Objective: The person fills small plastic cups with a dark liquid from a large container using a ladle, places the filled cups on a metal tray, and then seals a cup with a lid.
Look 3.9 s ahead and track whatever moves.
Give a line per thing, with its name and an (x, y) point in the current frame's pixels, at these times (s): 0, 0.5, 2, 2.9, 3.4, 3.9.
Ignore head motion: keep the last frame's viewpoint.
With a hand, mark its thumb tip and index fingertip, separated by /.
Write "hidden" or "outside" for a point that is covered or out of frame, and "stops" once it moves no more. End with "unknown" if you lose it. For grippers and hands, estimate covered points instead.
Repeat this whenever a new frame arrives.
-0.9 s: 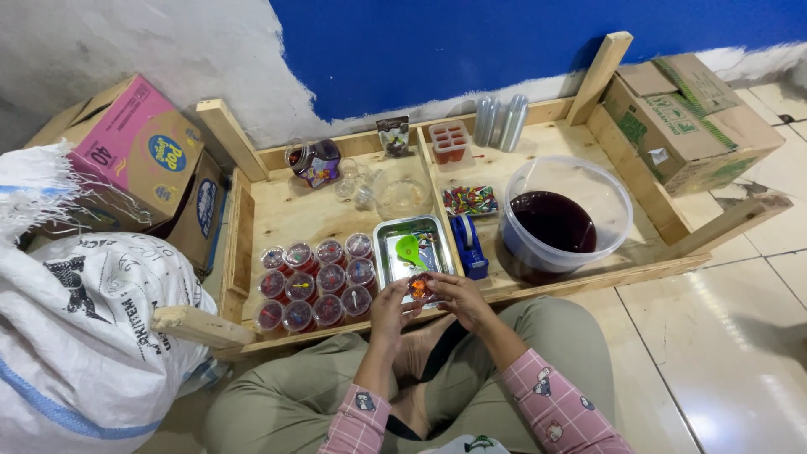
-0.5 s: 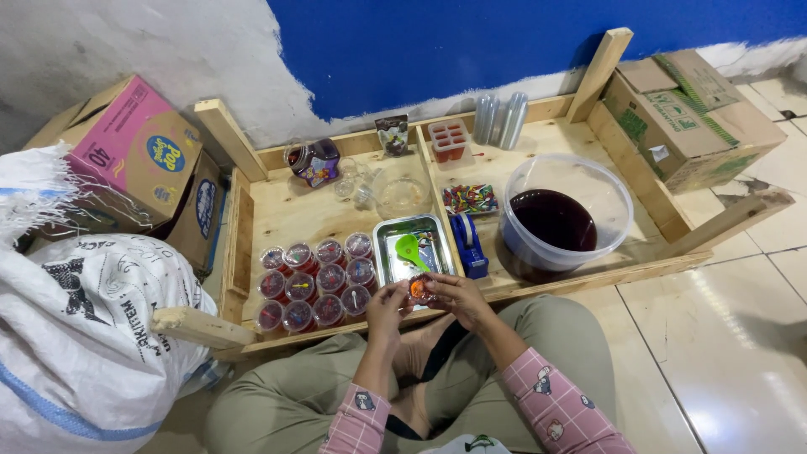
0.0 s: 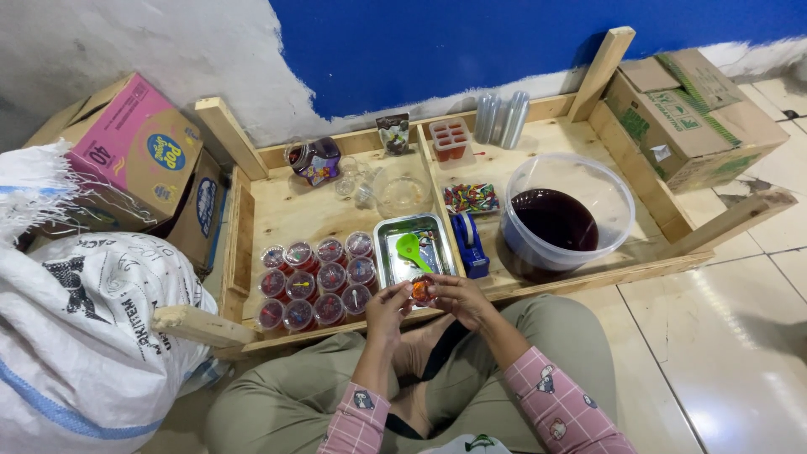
right hand: (427, 290)/(426, 276) (429, 281)/(428, 276) (423, 279)/(425, 282) (407, 292)/(410, 269) (408, 291)/(409, 270) (429, 267)/(418, 284)

